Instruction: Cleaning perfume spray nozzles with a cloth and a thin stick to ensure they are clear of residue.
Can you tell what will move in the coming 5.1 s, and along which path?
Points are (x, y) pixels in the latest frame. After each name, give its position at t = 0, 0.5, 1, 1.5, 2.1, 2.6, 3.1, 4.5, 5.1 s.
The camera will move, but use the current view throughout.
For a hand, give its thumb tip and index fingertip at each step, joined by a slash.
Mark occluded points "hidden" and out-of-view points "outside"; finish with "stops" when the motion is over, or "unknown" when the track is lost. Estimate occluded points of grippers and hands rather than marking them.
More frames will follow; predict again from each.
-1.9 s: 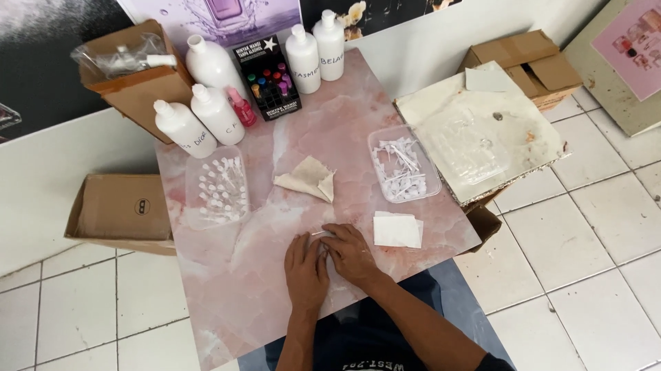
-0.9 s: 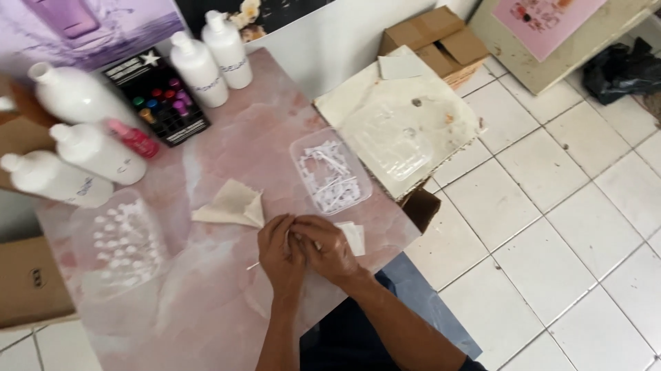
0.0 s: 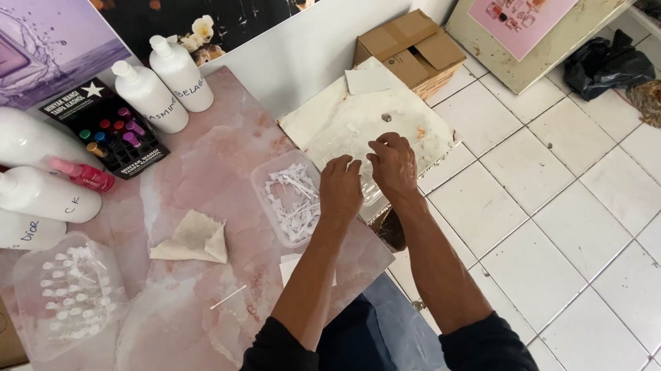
beige cloth: (192, 239) (192, 239) (192, 239) (192, 239) (191, 249) (174, 286) (193, 281) (194, 277) (193, 275)
small clear vial: hidden hidden hidden (253, 225) (185, 298) (189, 312) (200, 306) (204, 302) (204, 302)
left hand: (358, 176)/(358, 162) (355, 165)/(353, 145) (345, 159)/(343, 132) (260, 220)/(255, 212) (196, 288)/(183, 283) (200, 299)/(186, 294) (206, 305)/(196, 297) (209, 299)/(203, 289) (208, 300)/(202, 287)
right hand: (370, 156)/(371, 146) (357, 140)/(354, 126) (350, 147)/(345, 134) (255, 213)/(247, 212) (206, 247)/(215, 238) (180, 313)/(188, 313) (205, 293)/(200, 288) (203, 292)/(203, 287) (205, 288)/(204, 290)

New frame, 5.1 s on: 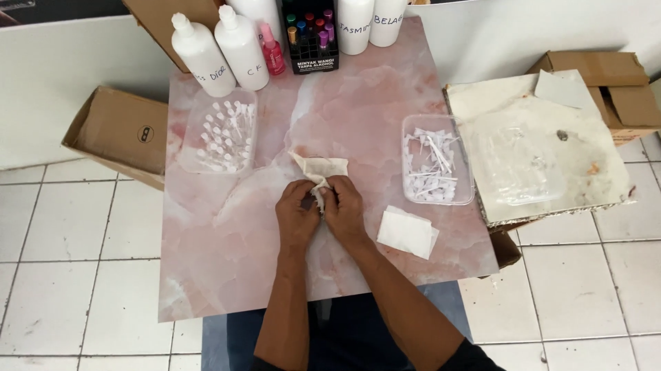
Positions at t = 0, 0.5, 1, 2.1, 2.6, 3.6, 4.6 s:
beige cloth: (320, 170) (319, 170) (317, 171) (319, 170) (324, 172) (315, 174) (331, 161)
small clear vial: (311, 199) (310, 200) (312, 198) (306, 199) (312, 199) (305, 201) (300, 183)
left hand: (313, 200)/(317, 185) (316, 199)/(318, 186) (317, 197)/(320, 186) (316, 198)/(310, 186) (319, 198)/(315, 187) (315, 201)/(314, 188) (310, 185)/(302, 175)
right hand: (323, 186)/(321, 187) (315, 190)/(322, 186) (316, 190)/(317, 188) (341, 181)/(330, 184) (348, 176)/(333, 180) (322, 185)/(323, 182) (347, 172)/(344, 173)

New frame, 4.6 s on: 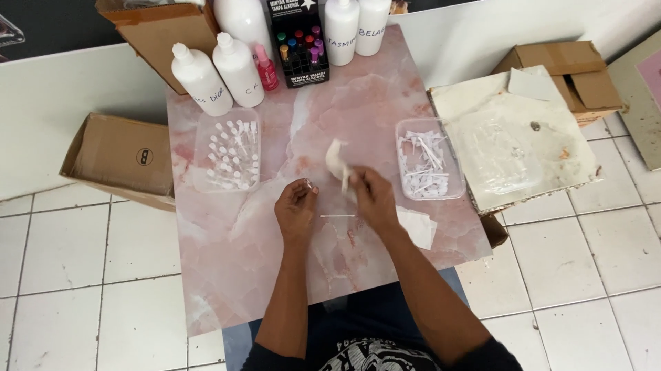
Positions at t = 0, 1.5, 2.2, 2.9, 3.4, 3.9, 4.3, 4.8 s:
beige cloth: (339, 167) (330, 191) (349, 165) (333, 196) (333, 197) (328, 193) (337, 204) (336, 202)
small clear vial: (307, 188) (311, 200) (312, 199) (313, 204) (319, 205) (325, 207) (324, 206) (320, 206)
left hand: (316, 189)/(308, 180) (317, 195)/(320, 193) (304, 190)/(310, 192) (321, 199)/(323, 192) (323, 202)/(325, 187) (331, 208)/(330, 199) (329, 208)/(327, 200) (319, 204)/(310, 191)
right hand: (352, 174)/(348, 175) (326, 205)/(322, 196) (371, 161)/(369, 163) (330, 205)/(327, 193) (337, 202)/(328, 201) (340, 194)/(336, 198) (337, 199)/(332, 199) (351, 192)/(339, 188)

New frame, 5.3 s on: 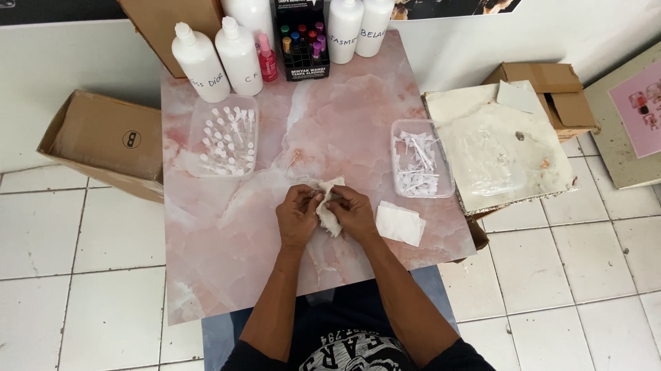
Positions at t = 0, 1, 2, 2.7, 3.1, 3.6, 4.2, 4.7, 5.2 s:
beige cloth: (328, 206) (329, 206) (326, 203) (320, 203) (322, 206) (334, 193) (333, 191) (323, 202) (337, 193)
small clear vial: (312, 197) hidden hidden hidden hidden (305, 186) (312, 195) (306, 192) (299, 190)
left hand: (320, 194)/(314, 189) (322, 191)/(324, 204) (317, 200)/(324, 192) (311, 196)/(322, 191) (314, 199)/(320, 186) (296, 183)/(300, 179) (320, 197)/(313, 185) (318, 201)/(325, 190) (304, 190)/(297, 183)
right hand: (328, 202)/(326, 187) (336, 196)/(325, 190) (339, 184)/(331, 188) (322, 196)/(320, 187) (327, 201)/(326, 186) (346, 187)/(339, 181) (349, 185)/(338, 180) (330, 190)/(327, 190) (357, 186)/(346, 180)

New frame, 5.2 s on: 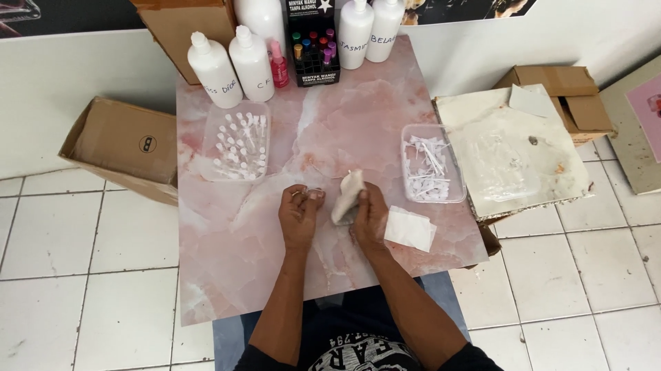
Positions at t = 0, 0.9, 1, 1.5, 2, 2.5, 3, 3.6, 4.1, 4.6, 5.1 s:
beige cloth: (347, 197) (335, 195) (337, 193) (336, 189) (335, 213) (331, 212) (340, 212) (342, 212) (333, 216) stops
small clear vial: (310, 194) (318, 197) (319, 197) (324, 199) hidden hidden hidden hidden hidden hidden hidden
left hand: (315, 193)/(307, 187) (325, 195)/(324, 193) (320, 196)/(321, 194) (330, 196)/(328, 196) (324, 197)/(324, 189) (326, 199)/(330, 194) (334, 200)/(338, 191) (338, 206)/(340, 199) (326, 198)/(332, 197) stops
right hand: (367, 190)/(356, 184) (334, 201)/(337, 200) (319, 214)/(337, 194) (350, 188)/(344, 190) (346, 202)/(332, 203) (334, 203)/(331, 203) (344, 199)/(340, 205) (353, 196)/(349, 206) (342, 205)/(336, 197) (343, 201)/(341, 197) (342, 205)/(342, 201)

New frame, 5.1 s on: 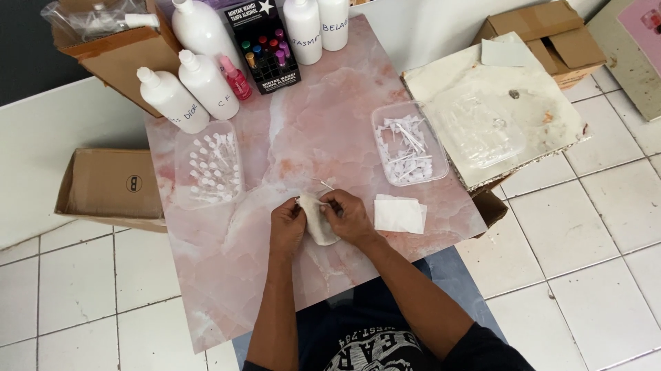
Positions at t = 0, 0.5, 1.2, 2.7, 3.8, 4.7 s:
beige cloth: (317, 218) (318, 215) (317, 216) (310, 211) (324, 196) (322, 200)
left hand: (310, 202)/(314, 199) (317, 209)/(312, 205) (318, 214)/(316, 208) (320, 210)/(318, 202) (295, 208)/(288, 191) (301, 204)/(295, 197)
right hand: (322, 206)/(320, 202) (325, 197)/(321, 197) (321, 197)/(319, 196) (315, 205)/(313, 196) (338, 185)/(334, 184) (334, 194)/(327, 186)

